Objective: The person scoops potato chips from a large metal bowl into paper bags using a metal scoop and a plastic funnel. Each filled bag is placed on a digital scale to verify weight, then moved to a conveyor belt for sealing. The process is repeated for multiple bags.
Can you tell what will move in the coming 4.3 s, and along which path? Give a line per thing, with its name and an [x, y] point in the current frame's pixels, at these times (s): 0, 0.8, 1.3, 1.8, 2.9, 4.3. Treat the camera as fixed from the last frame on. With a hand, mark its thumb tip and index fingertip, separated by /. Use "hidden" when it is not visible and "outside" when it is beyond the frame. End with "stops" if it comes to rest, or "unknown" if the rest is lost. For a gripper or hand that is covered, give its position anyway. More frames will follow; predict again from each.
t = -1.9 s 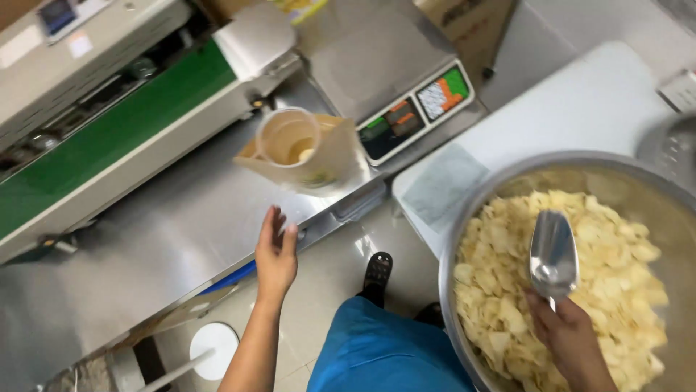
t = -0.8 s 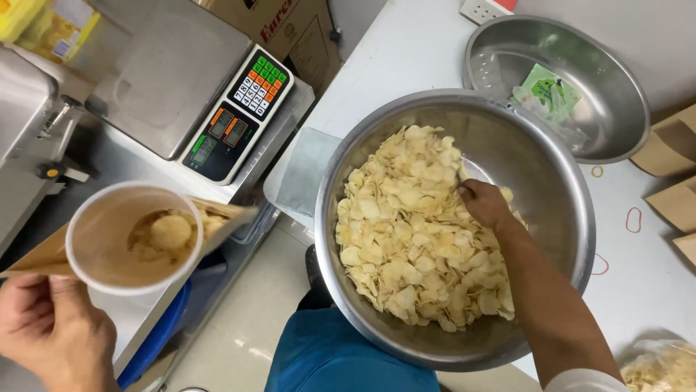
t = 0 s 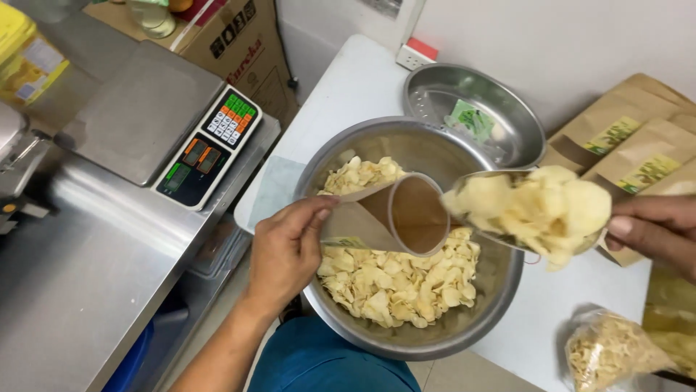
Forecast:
metal scoop: [533, 209] [487, 236] [472, 222] [418, 198] [469, 177] [409, 116]
clear plastic cup funnel: [418, 215] [329, 212] [319, 210] [329, 207] [380, 208] [356, 151]
brown paper bag with label: [361, 221] [271, 228] [258, 232] [267, 230] [335, 226] [325, 213]
left hand: [324, 215]/[336, 203] [235, 240]/[238, 231] [226, 252]/[224, 242] [235, 250]/[235, 239] [302, 224]/[311, 214] [286, 231]/[290, 217]
right hand: [607, 226]/[588, 219] [518, 257]/[512, 253] [475, 239]/[488, 237] [427, 214]/[422, 217] [534, 183]/[517, 166] [377, 163]/[379, 166]

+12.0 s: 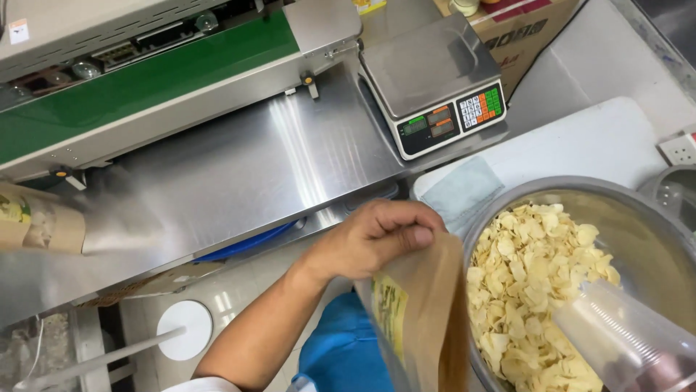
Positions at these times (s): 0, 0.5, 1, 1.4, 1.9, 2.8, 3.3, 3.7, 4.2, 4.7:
metal scoop: hidden outside [596, 328] [504, 282] [645, 322] [566, 376] outside outside outside [589, 355]
clear plastic cup funnel: hidden [590, 378] [545, 362] [496, 344] [415, 196] [568, 204] [683, 249] outside [683, 256] [674, 252]
brown paper bag with label: [422, 316] [462, 332] [469, 310] [445, 310] [420, 218] [582, 241] [621, 251] [656, 272] [618, 253] [616, 248]
left hand: [431, 233]/[447, 231] [466, 248]/[476, 253] [485, 246]/[484, 254] [456, 251]/[473, 251] [373, 181]/[362, 176] [519, 198]/[507, 187] [572, 219]/[573, 213] [614, 261]/[636, 260] [576, 230]/[581, 225] [576, 227]/[580, 224]

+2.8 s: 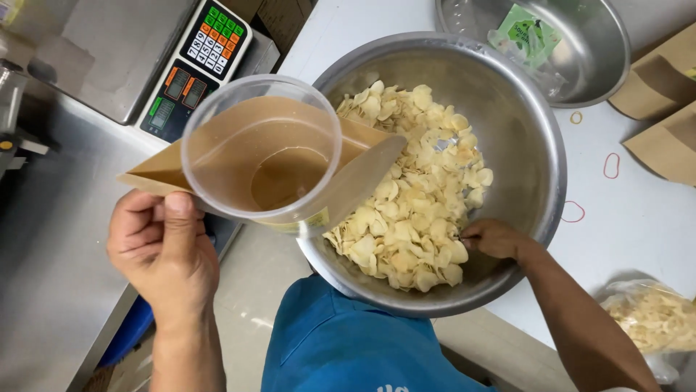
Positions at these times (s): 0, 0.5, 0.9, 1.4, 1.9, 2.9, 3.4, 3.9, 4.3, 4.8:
metal scoop: [457, 235] [514, 203] [520, 162] [535, 149] [471, 201] [558, 182] [573, 116] [456, 171] [434, 224] [500, 196]
clear plastic cup funnel: [261, 149] [378, 126] [444, 171] [380, 135] [372, 136] [403, 157] [392, 153] [341, 154] [326, 148] [352, 144]
brown paper bag with label: [304, 174] [332, 166] [362, 173] [329, 171] [322, 168] [340, 171] [332, 171] [295, 176] [278, 174] [299, 171]
left hand: [178, 198]/[169, 188] [263, 170]/[264, 160] [329, 183]/[338, 173] [276, 177]/[282, 165] [269, 177]/[273, 169] [303, 181]/[307, 168] [293, 185]/[297, 171] [237, 190]/[240, 182] [229, 190]/[219, 178] [252, 177]/[259, 165]
right hand: [464, 243]/[457, 241] [566, 220]/[547, 209] [623, 169]/[619, 159] [581, 172]/[577, 161] [505, 206]/[497, 199] [646, 210]/[634, 183] [650, 152]/[646, 126] [484, 194]/[481, 192] [441, 251]/[435, 250] [550, 221]/[534, 212]

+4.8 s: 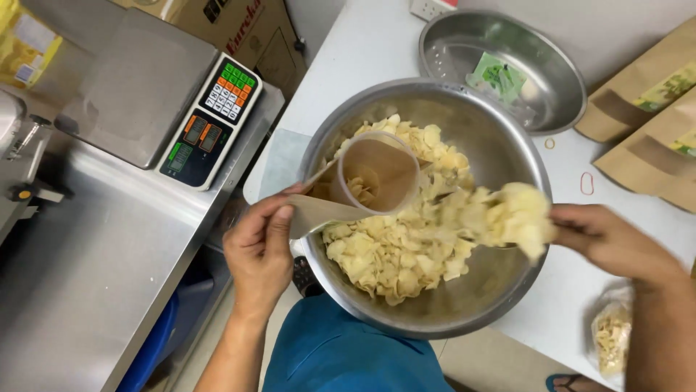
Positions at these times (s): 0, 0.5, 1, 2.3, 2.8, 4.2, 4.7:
metal scoop: [498, 216] [523, 166] [465, 172] [421, 180] [414, 174] [465, 189] [459, 182]
clear plastic cup funnel: [377, 173] [435, 183] [347, 186] [327, 184] [322, 191] [340, 190] [344, 193]
brown paper bag with label: [332, 199] [384, 200] [304, 206] [281, 197] [274, 203] [294, 201] [297, 199]
left hand: [290, 207]/[296, 196] [347, 206]/[355, 195] [263, 213]/[266, 205] [247, 215]/[243, 211] [246, 221]/[245, 213] [259, 217]/[254, 209] [263, 215]/[261, 206]
right hand: [546, 234]/[531, 228] [605, 172]/[577, 156] [497, 189]/[489, 182] [456, 207]/[444, 200] [439, 184]/[432, 182] [482, 217]/[483, 222] [472, 200]/[467, 197]

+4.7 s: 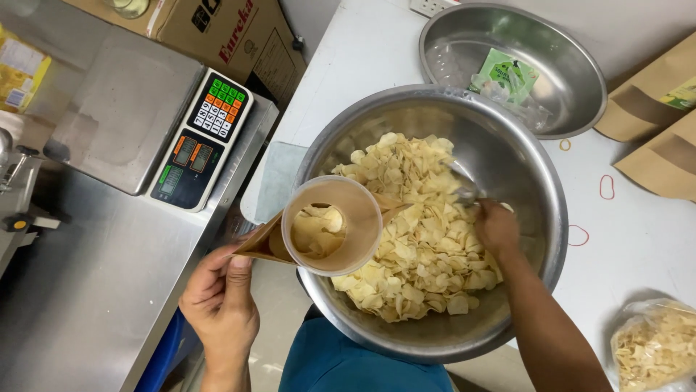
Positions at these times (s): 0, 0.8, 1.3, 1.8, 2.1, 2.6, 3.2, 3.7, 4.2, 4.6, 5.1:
metal scoop: [465, 189] [443, 224] [454, 214] [414, 154] [308, 158] [477, 174] [395, 176] [516, 195] [448, 213] [532, 122] [303, 148]
clear plastic cup funnel: [332, 225] [353, 216] [394, 230] [366, 242] [343, 236] [290, 252] [277, 237] [349, 233] [363, 232] [373, 231] [344, 227]
brown paper bag with label: [281, 235] [305, 238] [339, 244] [309, 260] [283, 253] [235, 255] [220, 248] [286, 251] [305, 248] [315, 246] [280, 241]
left hand: [244, 256]/[242, 246] [258, 246]/[263, 234] [298, 246]/[308, 233] [269, 257]/[280, 248] [240, 247]/[249, 240] [201, 265]/[201, 253] [198, 266]/[197, 255] [243, 247]/[255, 235] [260, 241]/[273, 228] [276, 249]/[286, 240] [235, 244]/[247, 238]
right hand: [479, 209]/[474, 205] [479, 242]/[469, 232] [547, 240]/[526, 210] [432, 227]/[439, 198] [368, 216]/[386, 211] [505, 203]/[503, 200] [415, 187]/[412, 188] [591, 218]/[568, 200] [529, 224]/[512, 190] [624, 166]/[618, 133] [355, 203]/[356, 187]

